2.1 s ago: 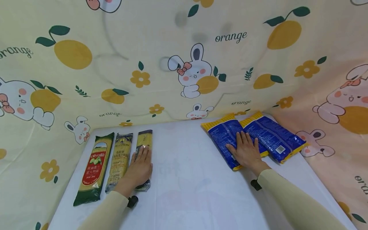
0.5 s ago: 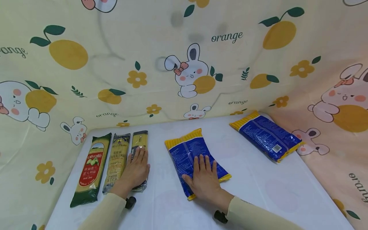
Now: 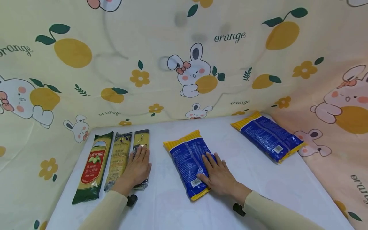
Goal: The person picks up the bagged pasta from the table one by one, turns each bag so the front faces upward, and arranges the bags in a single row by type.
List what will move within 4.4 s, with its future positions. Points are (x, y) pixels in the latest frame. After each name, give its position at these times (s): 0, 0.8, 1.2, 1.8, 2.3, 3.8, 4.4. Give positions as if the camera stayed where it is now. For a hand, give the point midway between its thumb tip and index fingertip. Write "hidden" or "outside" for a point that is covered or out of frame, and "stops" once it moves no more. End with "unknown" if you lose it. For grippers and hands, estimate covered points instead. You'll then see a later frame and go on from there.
blue orecchiette pasta bag: (191, 164) (191, 166) (191, 166) (191, 167) (191, 169) (193, 163) (195, 157)
right hand: (203, 165) (202, 173) (206, 173) (208, 176) (208, 176) (209, 177) (226, 171)

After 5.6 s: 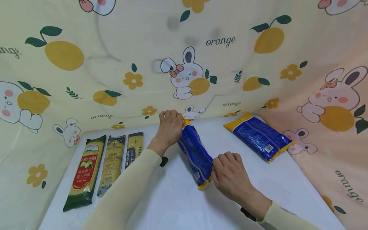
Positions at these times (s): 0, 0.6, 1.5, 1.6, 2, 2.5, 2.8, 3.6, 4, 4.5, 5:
blue orecchiette pasta bag: (195, 152) (193, 154) (187, 155) (186, 156) (185, 158) (185, 158) (184, 161) (185, 162) (185, 162) (185, 162) (181, 165)
left hand: (185, 120) (183, 123) (174, 128) (172, 129) (169, 131) (168, 132) (165, 133) (163, 133) (163, 134) (163, 133) (157, 139)
right hand: (220, 168) (217, 166) (197, 178) (194, 179) (190, 181) (190, 181) (183, 184) (181, 187) (179, 186) (180, 185) (169, 192)

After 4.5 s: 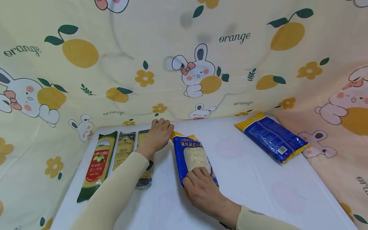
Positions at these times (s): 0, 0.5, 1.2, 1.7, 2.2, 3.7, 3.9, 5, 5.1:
blue orecchiette pasta bag: (194, 161) (190, 164) (183, 166) (180, 167) (181, 166) (175, 152) stops
blue orecchiette pasta bag: (272, 137) (272, 137) (272, 137) (272, 137) (272, 137) (272, 135) (271, 135) (226, 151) (226, 152)
left hand: (173, 131) (166, 137) (180, 142) (185, 144) (189, 140) (191, 148) stops
right hand: (189, 184) (178, 191) (187, 170) (194, 173) (204, 179) (261, 139) (269, 137) (218, 161) (218, 160)

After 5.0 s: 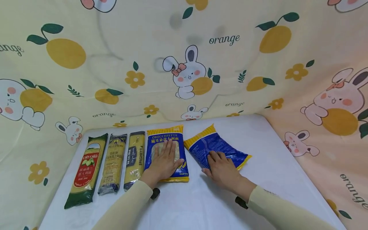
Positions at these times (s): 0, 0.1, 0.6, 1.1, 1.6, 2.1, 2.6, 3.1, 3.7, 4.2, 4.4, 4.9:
blue orecchiette pasta bag: (217, 152) (218, 153) (220, 156) (211, 161) (212, 162) (212, 162) (212, 163) (213, 163) (213, 159) (226, 150) (226, 150) (221, 150)
right hand: (210, 162) (210, 161) (215, 158) (205, 167) (207, 168) (223, 174) (240, 182) (241, 181) (239, 176) (250, 162) (246, 163) (238, 168)

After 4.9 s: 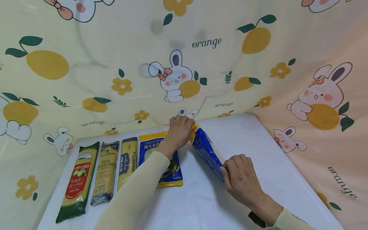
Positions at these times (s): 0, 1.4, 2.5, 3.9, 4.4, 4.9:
blue orecchiette pasta bag: (209, 152) (197, 158) (197, 159) (193, 166) (193, 166) (199, 153)
left hand: (197, 125) (179, 134) (182, 133) (177, 139) (177, 138) (184, 128)
right hand: (227, 168) (198, 179) (195, 180) (220, 187) (220, 179) (226, 167)

